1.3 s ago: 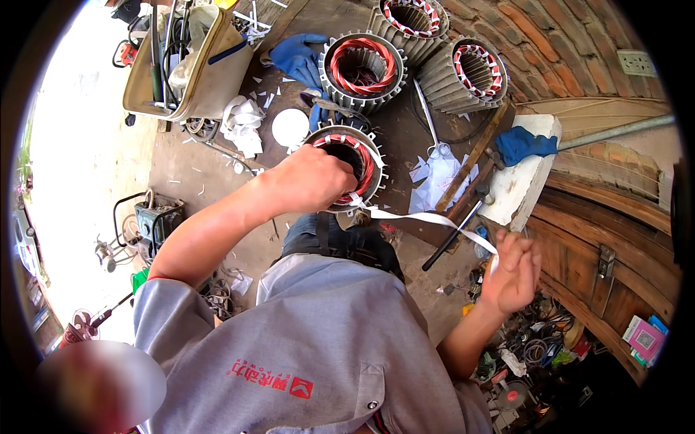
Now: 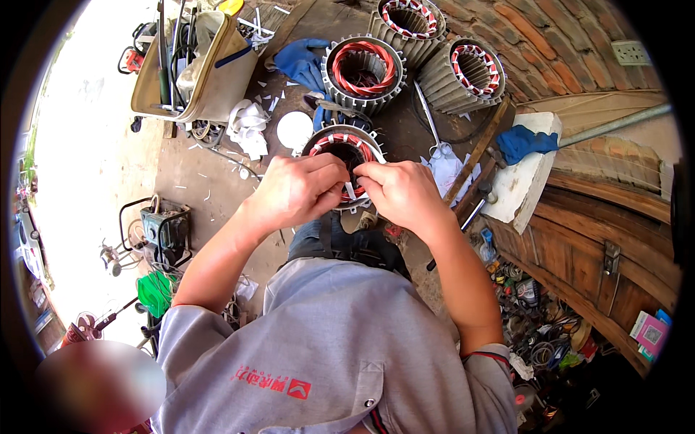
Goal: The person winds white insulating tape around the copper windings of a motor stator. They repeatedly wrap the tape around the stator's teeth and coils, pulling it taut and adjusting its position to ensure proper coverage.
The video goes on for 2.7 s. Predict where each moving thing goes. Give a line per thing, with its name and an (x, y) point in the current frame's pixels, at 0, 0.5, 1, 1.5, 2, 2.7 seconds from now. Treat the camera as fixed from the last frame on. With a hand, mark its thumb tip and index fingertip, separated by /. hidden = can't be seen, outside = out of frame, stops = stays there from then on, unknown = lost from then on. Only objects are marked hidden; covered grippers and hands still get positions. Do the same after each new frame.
white insulating tape strip: (350, 190) (350, 187) (351, 196) (354, 207) (354, 209) (364, 180)
left hand: (331, 185)/(339, 176) (334, 184)/(340, 175) (344, 193)/(346, 182) (348, 228)/(356, 220) (329, 215)/(337, 205) (358, 244)/(363, 231)
right hand: (367, 179)/(364, 173) (360, 184)/(358, 183) (360, 192)/(353, 183) (362, 204)/(358, 225) (359, 203)/(355, 217) (378, 185)/(363, 207)

